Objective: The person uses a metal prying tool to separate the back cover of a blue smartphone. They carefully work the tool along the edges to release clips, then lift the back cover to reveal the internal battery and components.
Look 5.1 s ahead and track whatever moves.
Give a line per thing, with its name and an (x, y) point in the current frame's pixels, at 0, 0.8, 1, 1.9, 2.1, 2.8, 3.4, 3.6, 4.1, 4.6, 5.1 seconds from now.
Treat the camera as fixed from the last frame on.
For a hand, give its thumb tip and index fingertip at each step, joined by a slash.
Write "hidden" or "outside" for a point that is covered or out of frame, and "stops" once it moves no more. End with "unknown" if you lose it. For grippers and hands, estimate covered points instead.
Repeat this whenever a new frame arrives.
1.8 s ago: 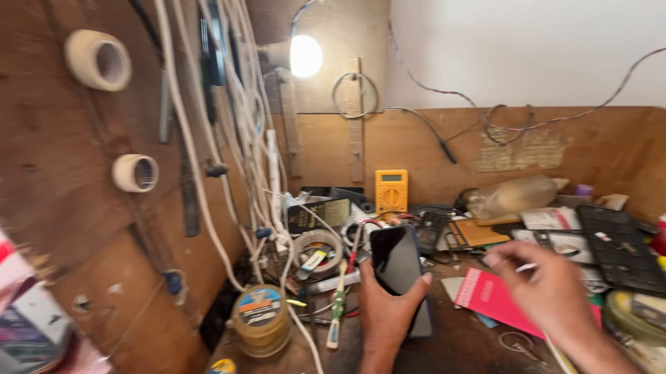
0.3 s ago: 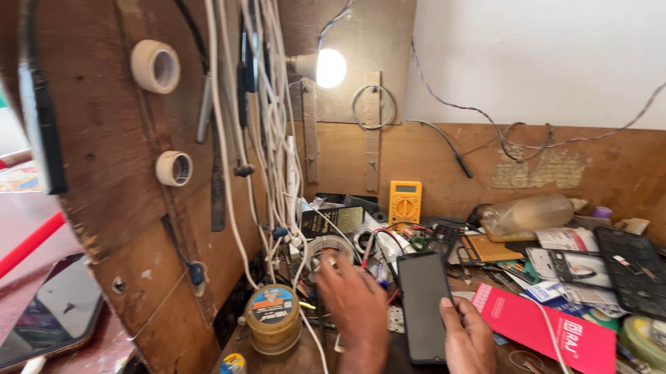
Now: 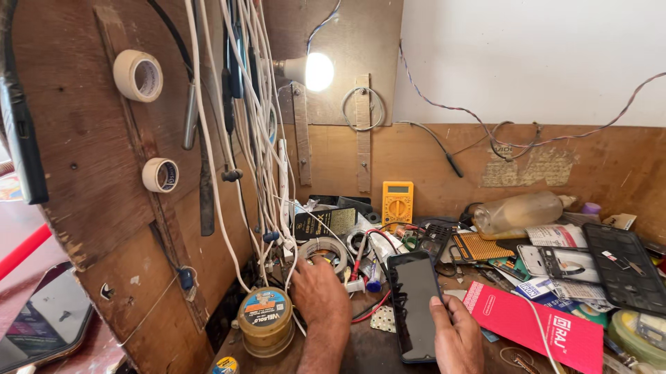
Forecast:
blue smartphone: (416, 306) (441, 301) (440, 303) (446, 337) (451, 333) (434, 293) (462, 319) (426, 294) (415, 287) (420, 293) (418, 293)
flat metal prying tool: hidden (420, 253) (421, 257) (456, 269) (489, 268) (500, 308) (484, 258) (516, 263) (490, 322) (475, 332) (464, 331)
left hand: (325, 279)/(316, 266) (399, 274)/(397, 262) (412, 285)/(412, 274) (442, 297)/(446, 298) (450, 303)/(444, 283) (405, 275)/(410, 272) (465, 302)/(466, 319) (427, 278)/(438, 289) (404, 267)/(422, 268) (405, 264)/(425, 276) (404, 265)/(415, 270)
right hand: (435, 298)/(430, 303) (466, 299)/(452, 299) (461, 300)/(449, 301) (458, 271)/(466, 267) (490, 259)/(477, 256) (471, 317)/(480, 305) (502, 288)/(485, 265) (507, 273)/(494, 274) (489, 328)/(480, 322) (477, 335)/(472, 333) (466, 337)/(462, 320)

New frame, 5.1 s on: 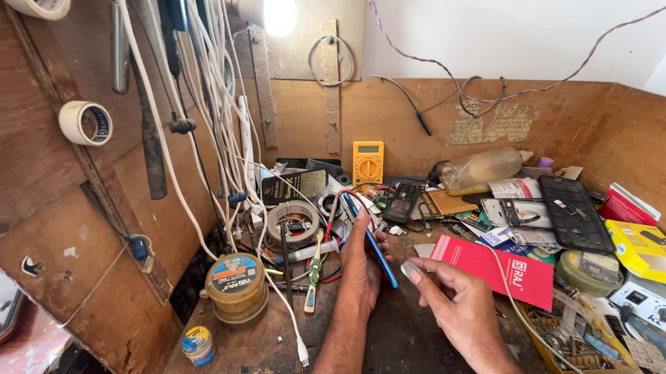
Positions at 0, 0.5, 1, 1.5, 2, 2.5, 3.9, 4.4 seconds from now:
blue smartphone: (373, 241) (378, 241) (379, 241) (379, 243) (386, 248) (387, 248) (381, 253) (386, 258)
flat metal prying tool: (412, 271) (404, 265) (406, 267) (402, 269) (400, 252) (400, 255) (401, 267) (395, 255)
left hand: (360, 215)/(371, 221) (365, 216)/(375, 226) (365, 217)/(375, 227) (368, 220)/(381, 223) (372, 224)/(391, 221) (370, 221)/(389, 221) (352, 222)/(377, 225) (356, 217)/(371, 214)
right hand: (414, 276)/(412, 263) (405, 268)/(405, 257) (406, 271)/(407, 259) (404, 271)/(403, 273) (399, 254)/(396, 252) (401, 257)/(398, 251) (398, 268)/(396, 265) (394, 257)/(394, 253)

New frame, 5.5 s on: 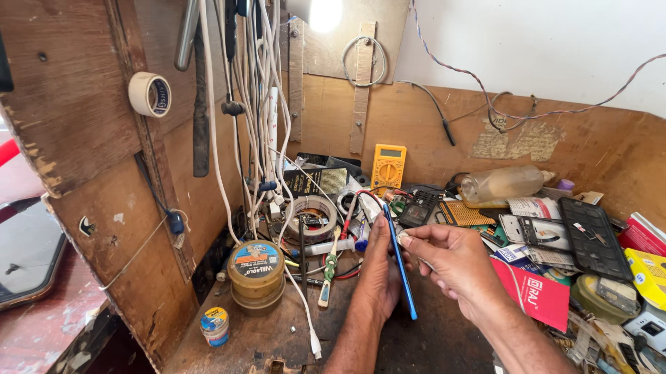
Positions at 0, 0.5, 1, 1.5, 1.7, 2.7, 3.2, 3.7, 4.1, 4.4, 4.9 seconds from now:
blue smartphone: (401, 262) (402, 263) (404, 263) (409, 267) (414, 268) (424, 273) (427, 273) (428, 272) (418, 265) stops
flat metal prying tool: (406, 241) (401, 233) (400, 231) (413, 235) (422, 238) (443, 249) (454, 255) (460, 262) (471, 268) (451, 251) (421, 214)
left hand: (381, 221)/(391, 213) (382, 220)/(395, 215) (381, 223)/(388, 214) (403, 227)/(386, 214) (427, 244)/(389, 216) (437, 265)/(409, 219) (442, 266)/(414, 218) (442, 264)/(416, 215) (430, 255)/(395, 214) (427, 241)/(399, 205) (425, 241)/(400, 202)
right hand: (408, 243)/(404, 242) (401, 234)/(403, 230) (398, 233)/(399, 230) (411, 236)/(411, 233) (422, 235)/(416, 234) (439, 244)/(435, 241) (434, 240)/(439, 255) (442, 249)/(452, 264) (451, 238)/(448, 250) (436, 223)/(432, 236) (418, 212)/(419, 212)

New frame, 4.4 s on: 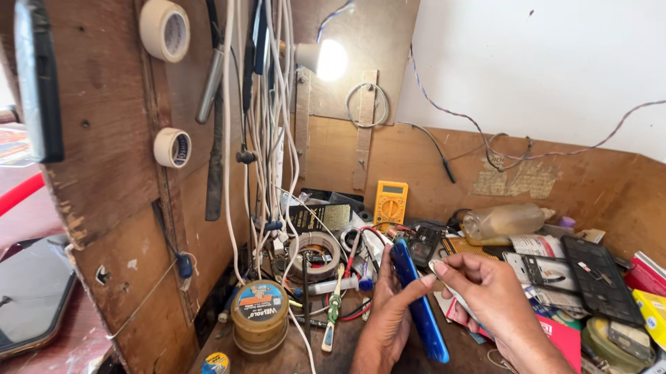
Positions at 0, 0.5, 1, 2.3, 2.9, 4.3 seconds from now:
blue smartphone: (419, 301) (422, 305) (428, 310) (428, 315) (421, 311) (414, 307)
flat metal prying tool: (454, 292) (422, 253) (432, 262) (422, 252) (442, 296) (427, 312)
left hand: (429, 282)/(400, 243) (426, 281)/(401, 240) (430, 286)/(412, 247) (410, 264)/(424, 254) (398, 264)/(418, 266) (390, 259)/(408, 273)
right hand: (437, 263)/(434, 276) (419, 251)/(420, 251) (425, 248)/(426, 253) (419, 250)/(421, 258) (420, 276)/(424, 283) (422, 305)/(429, 318)

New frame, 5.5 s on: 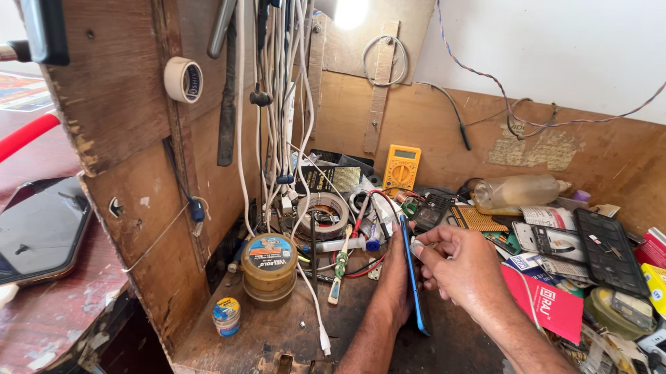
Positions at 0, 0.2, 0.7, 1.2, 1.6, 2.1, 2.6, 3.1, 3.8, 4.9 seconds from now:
blue smartphone: (414, 274) (414, 275) (410, 275) (407, 273) (408, 273) (405, 273) (406, 274) (405, 272) (406, 276) (423, 235)
flat metal prying tool: (416, 245) (415, 246) (416, 267) (426, 281) (422, 294) (421, 309) (419, 303) (418, 303) (440, 322) (479, 234)
left hand: (392, 224)/(415, 225) (392, 225)/(414, 226) (385, 225)/(410, 227) (383, 226)/(407, 226) (382, 225)/(407, 226) (378, 227)/(404, 226) (376, 227)/(407, 226) (377, 229)/(404, 228) (387, 221)/(407, 243) (422, 255)/(395, 185)
right hand: (416, 249)/(417, 248) (420, 250)/(420, 250) (411, 267)/(415, 269) (416, 281)/(415, 273) (421, 293)/(421, 292) (417, 313)/(415, 312) (416, 302)/(418, 309) (413, 303)/(408, 299) (428, 307)/(429, 302) (446, 233)/(455, 230)

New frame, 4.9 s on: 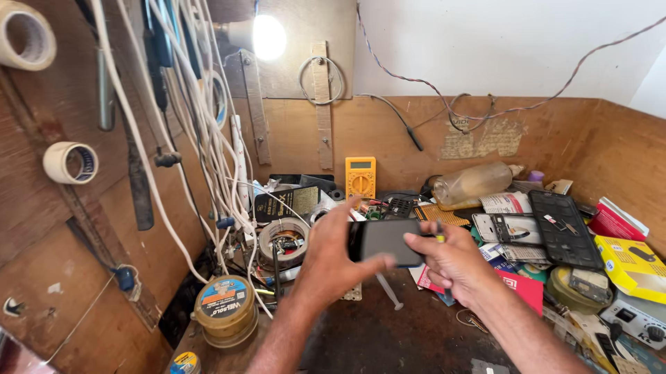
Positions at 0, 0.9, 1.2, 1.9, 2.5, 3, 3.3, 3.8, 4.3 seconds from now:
blue smartphone: (386, 243) (350, 266) (370, 262) (369, 263) (369, 264) stops
flat metal prying tool: (440, 233) (418, 237) (438, 274) (410, 274) (408, 270) (403, 244) stops
left hand: (387, 264)/(351, 199) (382, 244)/(348, 219) (398, 263)/(355, 233) (401, 259)/(354, 215) (398, 261)/(352, 215) (398, 260)/(349, 216) (398, 256)/(349, 215) (400, 259)/(346, 213) (397, 264)/(345, 212)
right hand: (409, 237)/(419, 232) (412, 248)/(426, 249) (435, 234)/(417, 251) (403, 245)/(398, 241) (401, 246)/(398, 239) (400, 245)/(399, 239) (400, 238)/(402, 235) (398, 234)/(394, 243) (402, 231)/(406, 237)

